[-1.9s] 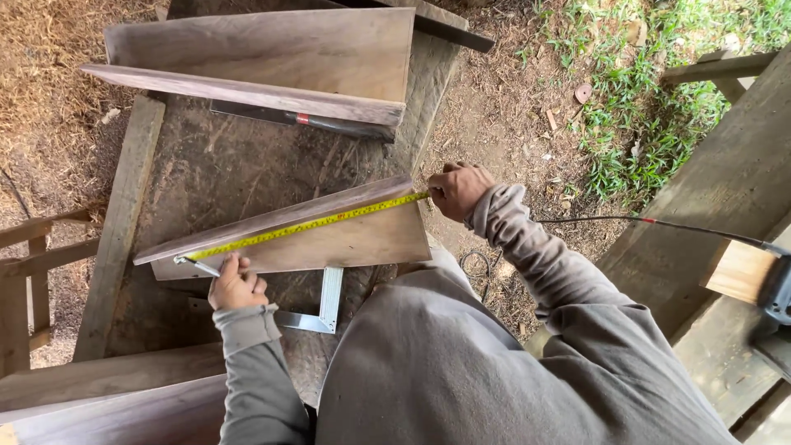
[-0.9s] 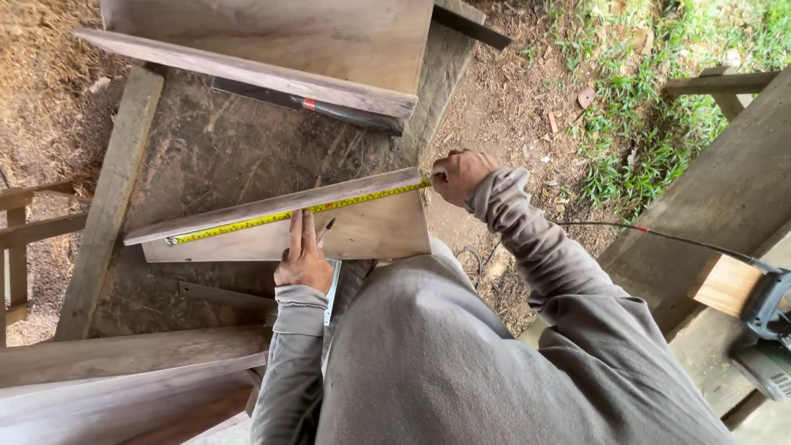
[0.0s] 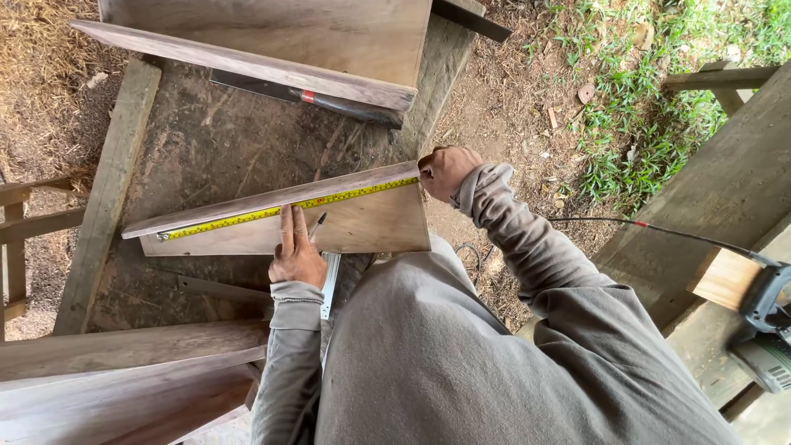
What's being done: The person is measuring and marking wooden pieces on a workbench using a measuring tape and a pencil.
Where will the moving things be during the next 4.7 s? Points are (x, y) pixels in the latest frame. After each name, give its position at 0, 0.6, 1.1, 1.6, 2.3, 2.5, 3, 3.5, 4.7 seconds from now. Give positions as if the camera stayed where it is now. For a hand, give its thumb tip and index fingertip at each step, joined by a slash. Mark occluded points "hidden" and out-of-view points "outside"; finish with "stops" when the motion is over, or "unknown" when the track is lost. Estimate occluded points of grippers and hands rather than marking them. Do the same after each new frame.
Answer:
tape measure with yellow blade: (303, 204) (303, 206) (303, 205) (343, 198) (348, 200) (348, 199) (348, 204) (340, 205) (312, 213)
white pencil: (315, 227) (317, 228) (312, 238) (172, 270) (181, 260) (181, 255) (183, 256) hidden (164, 267)
left hand: (312, 244)/(295, 208) (309, 243)/(296, 209) (308, 240)/(294, 215) (173, 283)/(170, 280) (176, 276)/(174, 270) (175, 276)/(175, 263) (174, 274)/(173, 265) (176, 275)/(170, 262) (156, 287)/(160, 285)
right hand: (429, 176)/(415, 171) (431, 177)/(416, 174) (429, 178)/(423, 175) (447, 177)/(458, 171) (451, 178)/(465, 169) (450, 179)/(467, 174) (449, 182)/(463, 175) (446, 181)/(462, 176) (431, 179)/(432, 180)

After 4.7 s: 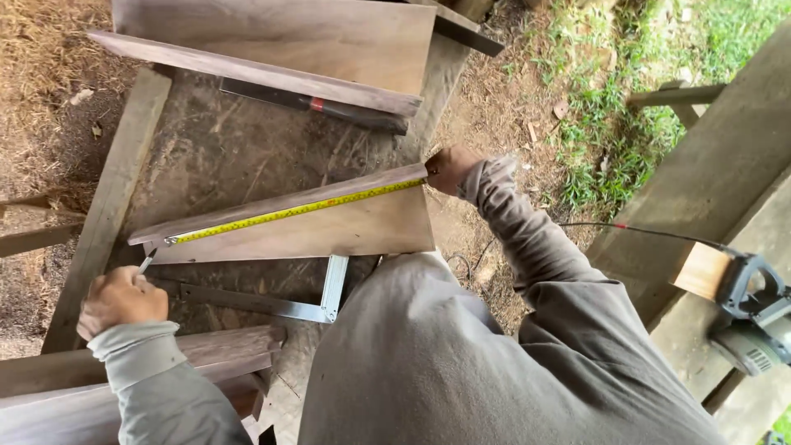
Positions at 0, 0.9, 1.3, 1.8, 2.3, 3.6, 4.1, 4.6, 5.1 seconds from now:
tape measure with yellow blade: (307, 208) (325, 189) (339, 196) (338, 198) (337, 197) (322, 185) (345, 22) outside outside
white pencil: (146, 262) (151, 237) hidden hidden hidden (127, 315) (248, 196) (326, 113) (333, 97)
left hand: (136, 283)/(140, 281) (150, 260)/(143, 250) (154, 254)/(155, 245) (154, 258)/(154, 247) (158, 256)/(157, 249) (150, 327)/(146, 321) (244, 212)/(239, 202) (320, 122)/(318, 113) (323, 104)/(322, 97)
right hand: (426, 176)/(425, 178) (436, 170)/(444, 164) (445, 176)/(451, 175) (446, 178)/(453, 170) (444, 179)/(453, 172) (473, 182)/(468, 176) (495, 87)/(489, 84) (450, 25)/(442, 19) (447, 21)/(437, 20)

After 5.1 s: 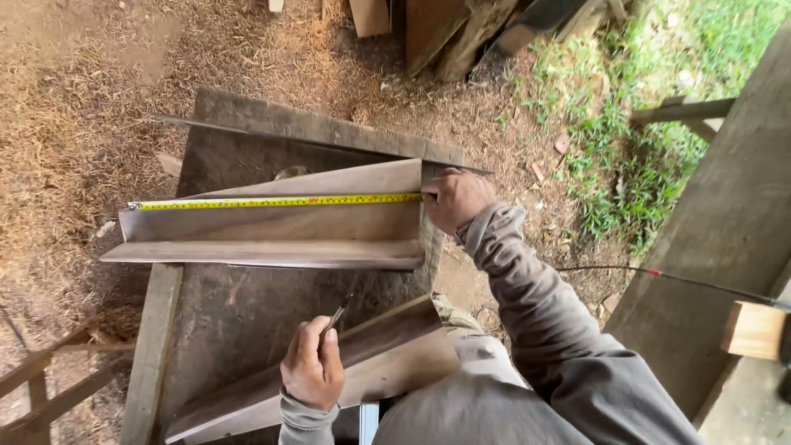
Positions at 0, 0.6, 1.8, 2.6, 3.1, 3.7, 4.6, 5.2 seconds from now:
tape measure with yellow blade: (287, 201) (282, 197) (285, 214) (346, 206) (343, 205) (300, 215) (337, 194) (405, 275)
white pencil: (336, 318) (329, 318) (275, 300) (157, 205) (161, 204) (120, 238) (132, 194) outside
left hand: (328, 330)/(326, 321) (324, 327)/(322, 318) (271, 314)/(266, 302) (143, 228)/(137, 225) (148, 217)/(143, 212) (107, 254)/(105, 257) (132, 214)/(121, 216) outside
right hand: (433, 196)/(423, 190) (429, 190)/(419, 188) (426, 210)/(424, 205) (464, 217)/(463, 209) (462, 214)/(462, 207) (442, 211)/(435, 202) (462, 201)/(463, 196) (386, 290)/(389, 279)

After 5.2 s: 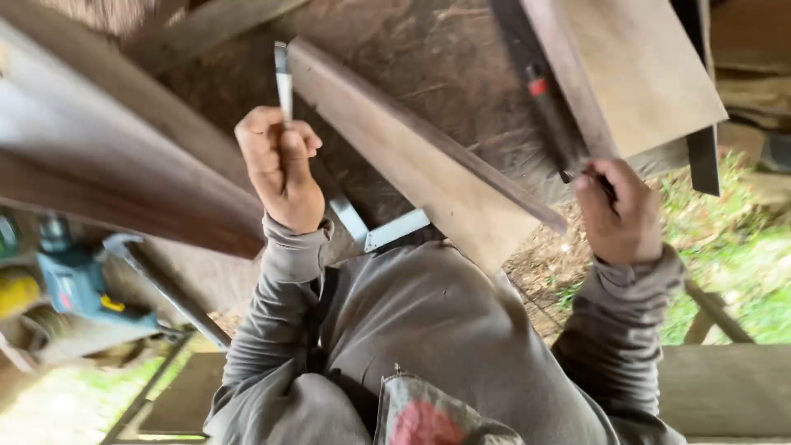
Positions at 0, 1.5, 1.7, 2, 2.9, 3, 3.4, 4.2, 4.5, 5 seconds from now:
tape measure with yellow blade: (596, 185) (508, 148) stops
white pencil: (284, 89) hidden hidden (313, 176) hidden hidden hidden hidden (380, 134) (391, 110)
metal try square: (370, 237) (402, 219) (371, 208) (356, 172) (336, 172) (333, 181) (293, 187) (364, 177) (378, 158) (376, 140)
tapered L-shaped wooden piece: (423, 166) (423, 166) (423, 166) (423, 166) (423, 166) (423, 166) (435, 162) (443, 194) (465, 181) (412, 207)
left hand: (287, 132)/(286, 133) (405, 264)/(418, 237) (356, 252)/(355, 214) (335, 202)/(305, 161) (307, 186)/(273, 161) (310, 193)/(278, 174) (299, 188)/(267, 172) (409, 198)/(406, 156) (371, 150)/(370, 126) (355, 119)/(369, 101)
right hand: (582, 177)/(583, 172) (444, 293)/(412, 241) (403, 268)/(391, 220) (382, 228)/(368, 191) (391, 161)/(402, 136) (376, 194)/(382, 156) (439, 158)/(448, 124) (484, 208)/(483, 194) (502, 208)/(502, 196) (388, 164)/(392, 121)

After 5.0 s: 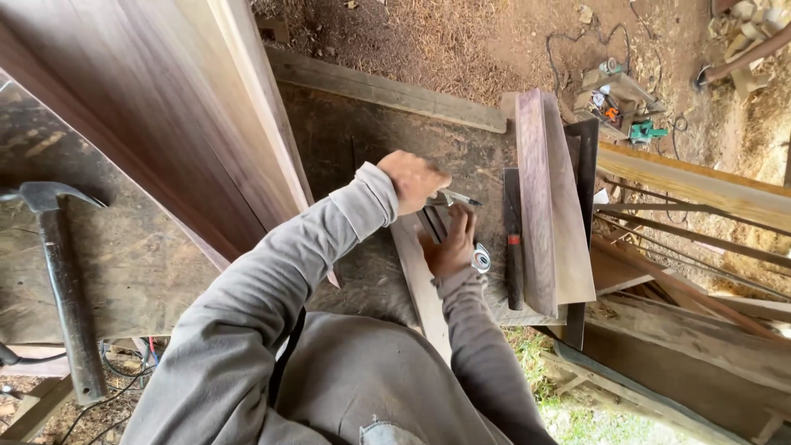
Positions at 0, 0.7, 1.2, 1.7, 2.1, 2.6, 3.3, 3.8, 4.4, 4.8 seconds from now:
white pencil: (457, 197) (372, 156) (385, 197) (389, 195) (391, 194) (398, 192) (400, 188) (403, 173) (392, 198) (387, 190)
metal try square: (439, 210) (430, 203) (431, 203) (430, 204) (431, 204) (430, 204) (430, 204) (426, 204) (393, 207) (395, 201)
tapered L-shaped wooden piece: (426, 272) (423, 263) (423, 260) (422, 259) (421, 258) (421, 256) (420, 255) (419, 252) (429, 255) (431, 255)
left hand: (425, 186)/(439, 181) (377, 181)/(366, 170) (373, 215)/(367, 207) (377, 216)/(372, 203) (377, 217)/(374, 202) (383, 210)/(379, 200) (389, 205)/(383, 199) (392, 193)/(386, 182) (368, 232)/(363, 216) (369, 217)/(369, 200)
right hand: (418, 230)/(450, 203) (418, 211)/(434, 200) (417, 208)/(434, 192) (418, 209)/(434, 192) (417, 207)/(434, 191) (417, 208)/(430, 194) (416, 206)/(428, 192) (418, 204)/(429, 194) (406, 213)/(414, 195) (405, 211)/(415, 196)

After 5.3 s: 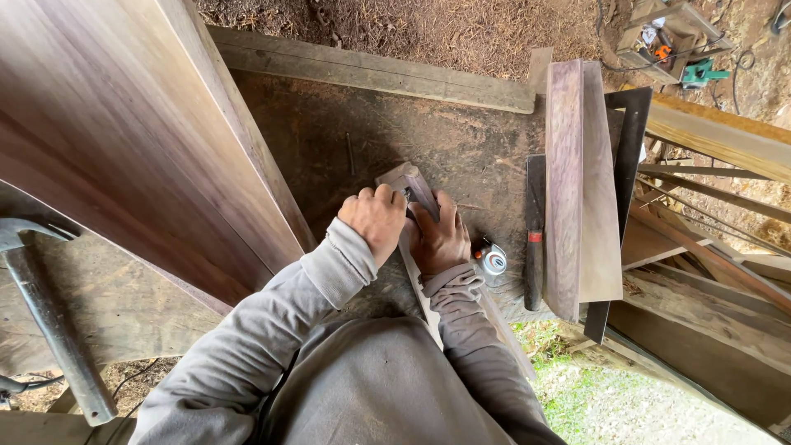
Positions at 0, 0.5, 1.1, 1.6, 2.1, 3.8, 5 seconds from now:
white pencil: (405, 194) (402, 194) (403, 197) (405, 199) (371, 184) (362, 211) (403, 230)
metal try square: (408, 208) (407, 209) (404, 207) (404, 208) (395, 217) (409, 230) (448, 254)
tapered L-shaped wooden piece: (433, 267) (431, 267) (430, 268) (433, 270) (454, 272) (501, 258) (501, 258)
tapered L-shaped wooden piece: (580, 190) (580, 190) (580, 190) (580, 190) (580, 190) hidden (507, 254)
left hand: (392, 215)/(389, 206) (390, 220)/(387, 209) (383, 220)/(383, 210) (383, 219)/(383, 210) (370, 232)/(380, 206) (369, 263)/(365, 246) (404, 285)/(398, 268)

